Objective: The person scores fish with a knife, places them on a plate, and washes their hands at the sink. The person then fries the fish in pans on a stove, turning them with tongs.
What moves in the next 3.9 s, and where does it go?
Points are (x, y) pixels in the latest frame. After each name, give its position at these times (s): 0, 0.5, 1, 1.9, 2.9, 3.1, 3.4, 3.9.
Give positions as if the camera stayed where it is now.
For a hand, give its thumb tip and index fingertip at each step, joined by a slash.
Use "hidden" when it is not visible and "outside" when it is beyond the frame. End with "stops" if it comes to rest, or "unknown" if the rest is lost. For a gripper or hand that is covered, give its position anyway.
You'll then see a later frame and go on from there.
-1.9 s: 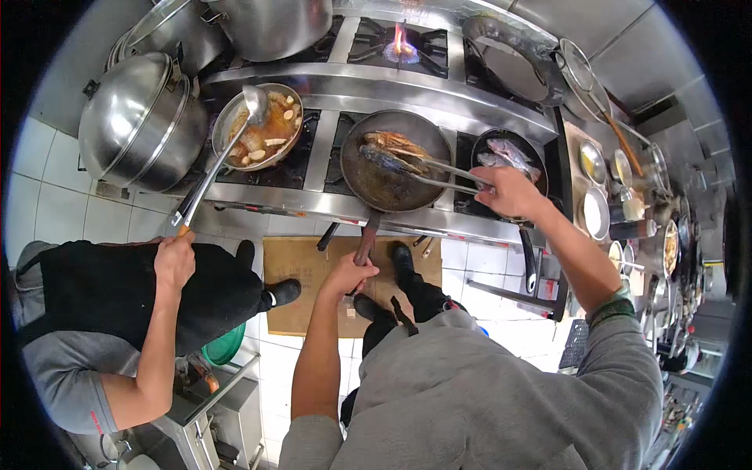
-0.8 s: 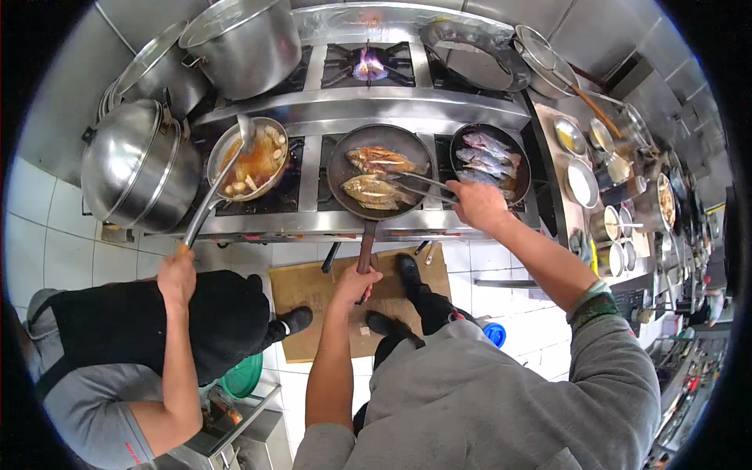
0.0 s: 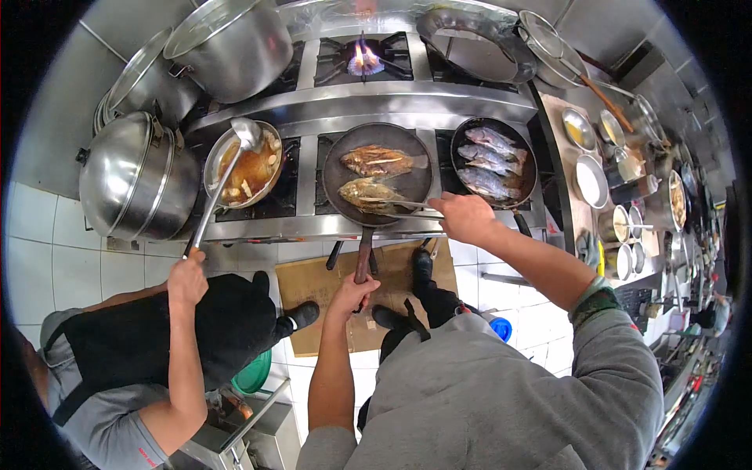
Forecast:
metal tongs: (409, 209) (419, 185) (409, 192) (548, 176) (559, 189) (554, 193) (556, 199) (592, 231)
frying pan with brown handle: (377, 174) (376, 174) (377, 175) (360, 74) (360, 44) (364, 43) stops
golden fried fish: (374, 195) (372, 185) (371, 194) (357, 95) (363, 51) stops
browned fried fish: (380, 160) (380, 160) (380, 160) (356, 75) (360, 41) (365, 39) stops
left hand: (379, 283)/(370, 284) (380, 282)/(372, 283) (382, 282)/(374, 284) (372, 173)/(363, 176) (382, 97)/(374, 100) (380, 101)/(373, 103) (380, 102)/(373, 109) (373, 98)/(372, 111)
right hand: (449, 222)/(436, 205) (452, 209)/(448, 185) (444, 209)/(439, 186) (571, 223)/(571, 191) (578, 242)/(581, 216) (572, 246)/(575, 220) (571, 256)/(578, 226) (589, 279)/(597, 260)

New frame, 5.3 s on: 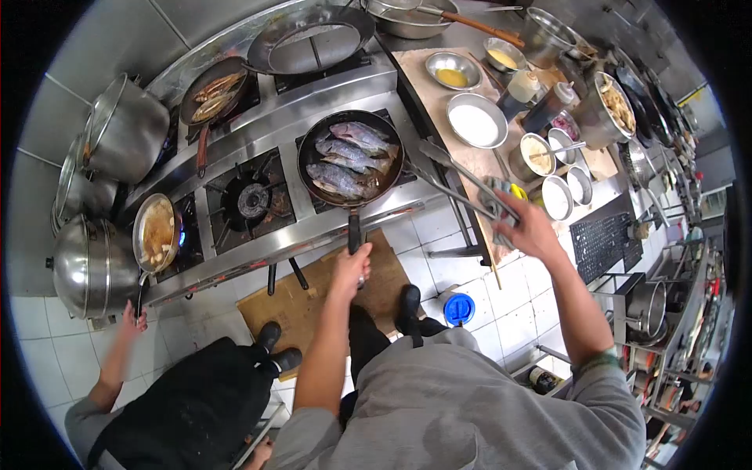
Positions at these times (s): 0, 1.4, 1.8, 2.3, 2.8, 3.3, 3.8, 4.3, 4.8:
metal tongs: (468, 188) (400, 162) (397, 165) (383, 184) (384, 172) (382, 161) (376, 183) (375, 181) (377, 158)
frying pan with black handle: (351, 159) (346, 172) stops
whole scored fish: (361, 136) (352, 150) (352, 150) (352, 150) (352, 150) (343, 152) (346, 154) (346, 154) (341, 150)
whole scored fish: (349, 156) (342, 169) (342, 169) (342, 169) (339, 164) (328, 164) (332, 179) (334, 171) (329, 163)
left hand: (371, 244)/(366, 254) (364, 259)/(358, 271) (365, 259)/(361, 274) stops
right hand: (497, 227)/(497, 192) (433, 174)/(425, 160) (429, 186)/(423, 163) (415, 202)/(409, 178) (416, 194)/(411, 167) (415, 180)/(412, 151) (415, 203)/(405, 174) (411, 202)/(401, 177) (409, 168)/(403, 151)

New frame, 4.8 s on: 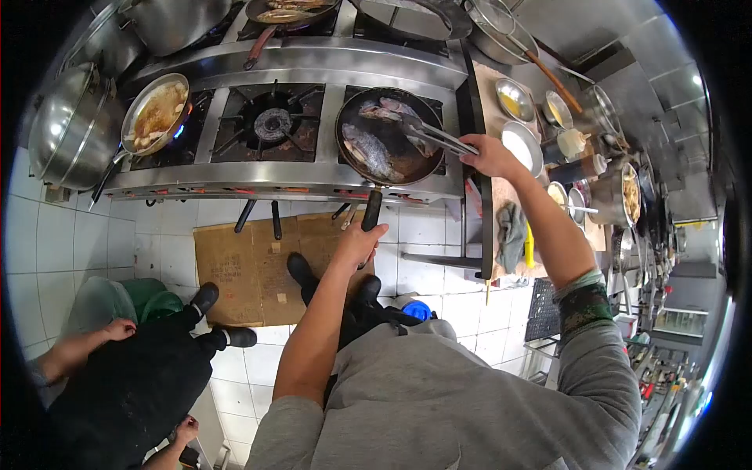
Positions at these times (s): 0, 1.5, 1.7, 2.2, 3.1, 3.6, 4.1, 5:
metal tongs: (437, 136) (440, 132) (443, 132) (452, 123) (456, 130) (466, 122) (451, 127) (434, 147)
whole scored fish: (403, 113) (400, 113) (401, 112) (410, 105) (412, 111) (428, 113) (411, 115) (414, 114)
whole scored fish: (390, 117) (408, 131) (407, 127) (407, 117) (405, 131) stops
right hand: (464, 158)/(461, 142) (469, 155)/(464, 144) (473, 153)/(466, 143) (486, 150)/(478, 138) (493, 158)/(483, 146) (500, 149)/(490, 136) (484, 145)/(475, 136) (467, 181)/(466, 152)

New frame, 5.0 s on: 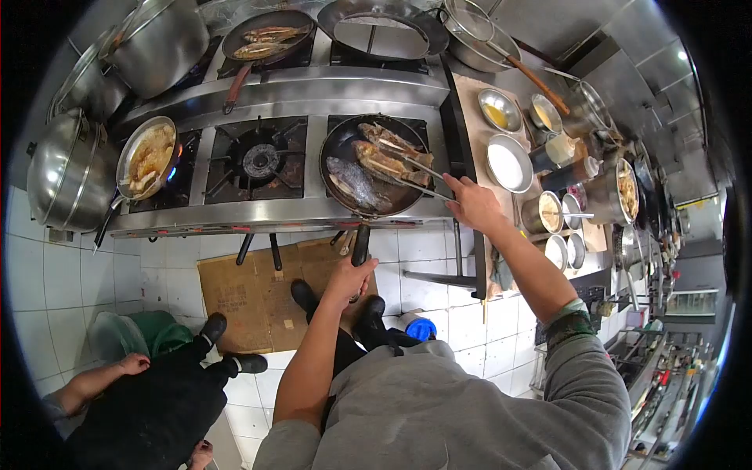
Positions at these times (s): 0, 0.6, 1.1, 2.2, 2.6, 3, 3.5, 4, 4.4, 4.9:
metal tongs: (417, 175) (420, 198) (407, 194) (415, 190) (404, 213) (410, 219) (474, 226) (431, 163) (421, 162) (422, 159)
frying pan with black handle: (375, 166) (376, 167) (376, 168) (375, 168) (375, 169) (377, 167) (367, 145) stops
whole scored fish: (391, 141) (391, 141) (391, 141) (391, 141) (391, 141) (391, 141) (386, 121) stops
whole scored fish: (385, 163) (385, 163) (385, 163) (385, 163) (385, 163) (385, 163) (379, 140) stops
whole scored fish: (354, 182) (354, 182) (355, 183) (364, 167) (363, 188) (362, 187) (355, 161) stops
left hand: (376, 261)/(368, 273) (372, 265)/(363, 272) (370, 265)/(359, 275) (370, 265)/(359, 271) (371, 263)/(360, 272) (372, 264)/(362, 272) (373, 230)/(365, 237) (371, 236)/(361, 241) (366, 235)/(363, 241) (373, 235)/(364, 241)
right hand: (453, 206)/(449, 176) (449, 220)/(445, 200) (438, 212)/(429, 199) (443, 213)/(434, 190) (437, 242)/(429, 213) (441, 250)/(438, 222) (486, 275)/(497, 246) (457, 194)/(453, 179) (447, 186)/(441, 175) (449, 187)/(444, 173)

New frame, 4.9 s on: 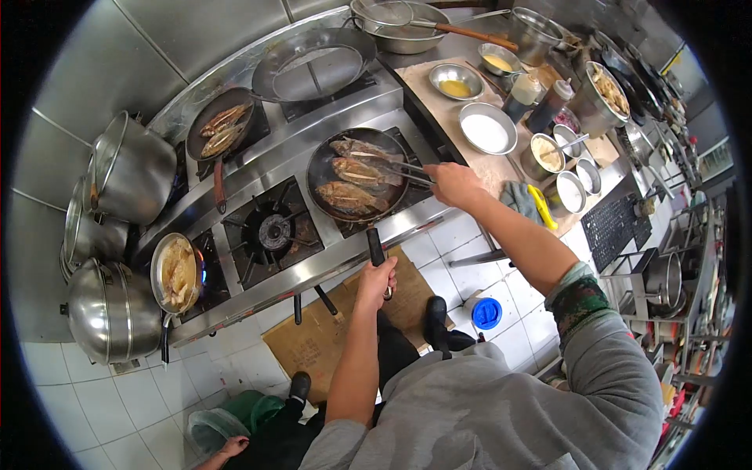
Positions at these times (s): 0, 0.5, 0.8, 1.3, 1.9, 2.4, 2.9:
metal tongs: (404, 172) (479, 178) (589, 286) (543, 291) hidden hidden hidden
red stove valve lever: hidden hidden hidden (386, 253) (386, 253) (363, 251) (360, 250)
left hand: (395, 257)/(390, 266) (400, 251)/(394, 258) (402, 246)/(396, 253) (366, 278)/(361, 279) (385, 274)/(383, 277) (361, 240)/(368, 237) (361, 239)/(366, 236)
right hand: (439, 185)/(430, 173) (492, 192)/(483, 176) (598, 325)/(579, 305) (546, 305)/(541, 315) (510, 336)/(502, 338) (478, 390)/(473, 392) (474, 393)/(470, 396)

